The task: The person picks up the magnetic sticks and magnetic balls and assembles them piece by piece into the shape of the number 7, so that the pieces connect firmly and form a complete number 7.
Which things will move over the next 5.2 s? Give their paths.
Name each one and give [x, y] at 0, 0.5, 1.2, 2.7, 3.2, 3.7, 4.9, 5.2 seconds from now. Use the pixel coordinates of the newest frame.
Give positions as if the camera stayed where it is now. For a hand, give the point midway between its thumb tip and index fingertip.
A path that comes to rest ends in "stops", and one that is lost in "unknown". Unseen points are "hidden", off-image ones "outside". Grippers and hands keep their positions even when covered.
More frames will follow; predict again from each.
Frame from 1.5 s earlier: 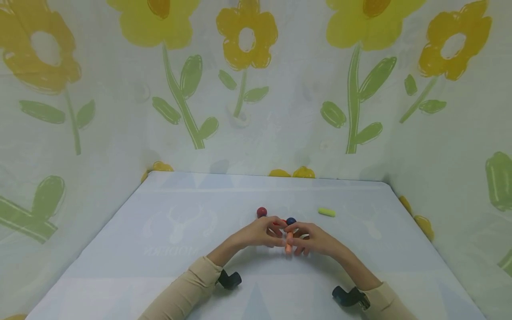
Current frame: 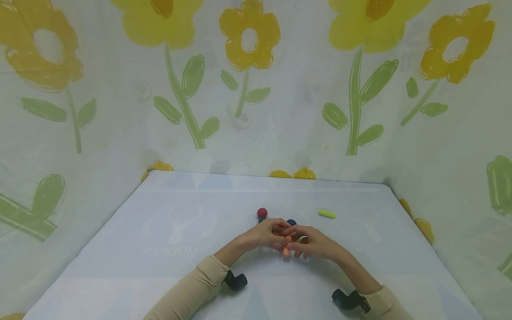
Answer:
yellow-green magnetic stick: [327, 213] [327, 213] hidden [326, 216] [329, 219] [328, 220] [322, 220] [319, 220]
right hand: [283, 243] [289, 239] [310, 222] [324, 217] [328, 221] [326, 222] [319, 221] [317, 222]

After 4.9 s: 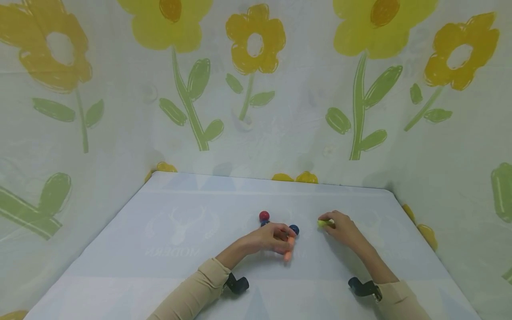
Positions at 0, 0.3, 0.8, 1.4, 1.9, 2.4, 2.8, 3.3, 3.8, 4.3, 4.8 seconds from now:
yellow-green magnetic stick: [325, 223] [322, 223] [317, 224] [313, 225] [307, 227] [303, 228] [300, 228] [298, 230] [295, 232] [293, 234] [293, 244]
right hand: [322, 225] [320, 225] [314, 226] [310, 228] [303, 229] [299, 231] [298, 231] [295, 233] [293, 236] [291, 238] [290, 244]

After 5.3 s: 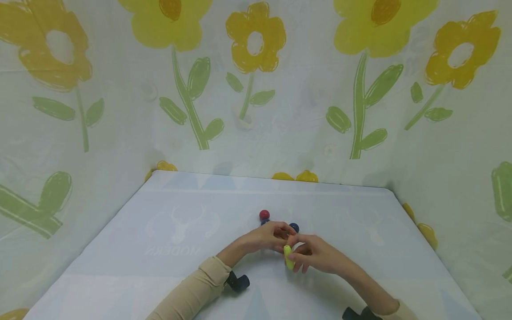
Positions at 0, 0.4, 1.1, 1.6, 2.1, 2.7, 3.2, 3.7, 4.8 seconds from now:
yellow-green magnetic stick: [289, 257] [290, 264] [291, 271] [288, 267] stops
right hand: [287, 256] [287, 263] [287, 271] [285, 266] [285, 268] [285, 266] [292, 252] [295, 224] [270, 209]

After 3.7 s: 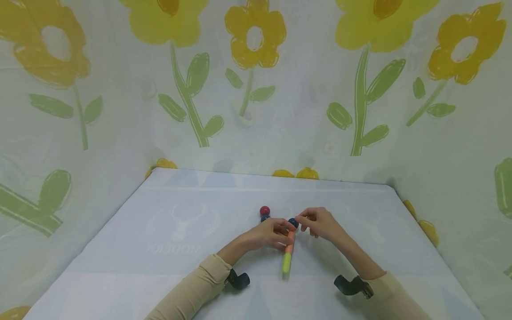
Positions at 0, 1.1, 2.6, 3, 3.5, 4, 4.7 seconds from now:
red magnetic ball: [265, 211] [265, 211] [269, 211] [269, 210] [274, 213] [277, 213] [287, 208]
right hand: [295, 221] [271, 206] [266, 212] [267, 213] [276, 207] [271, 210] [283, 209]

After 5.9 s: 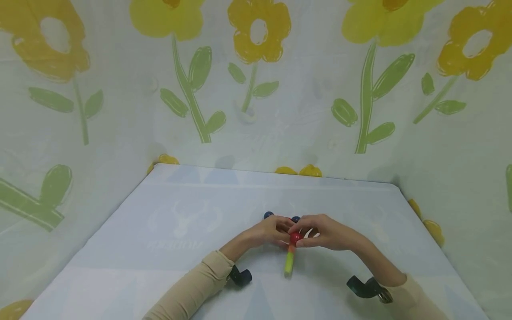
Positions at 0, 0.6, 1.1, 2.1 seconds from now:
red magnetic ball: [295, 238] [285, 266] [284, 277] [286, 280]
right hand: [291, 241] [282, 269] [279, 282] [280, 279]

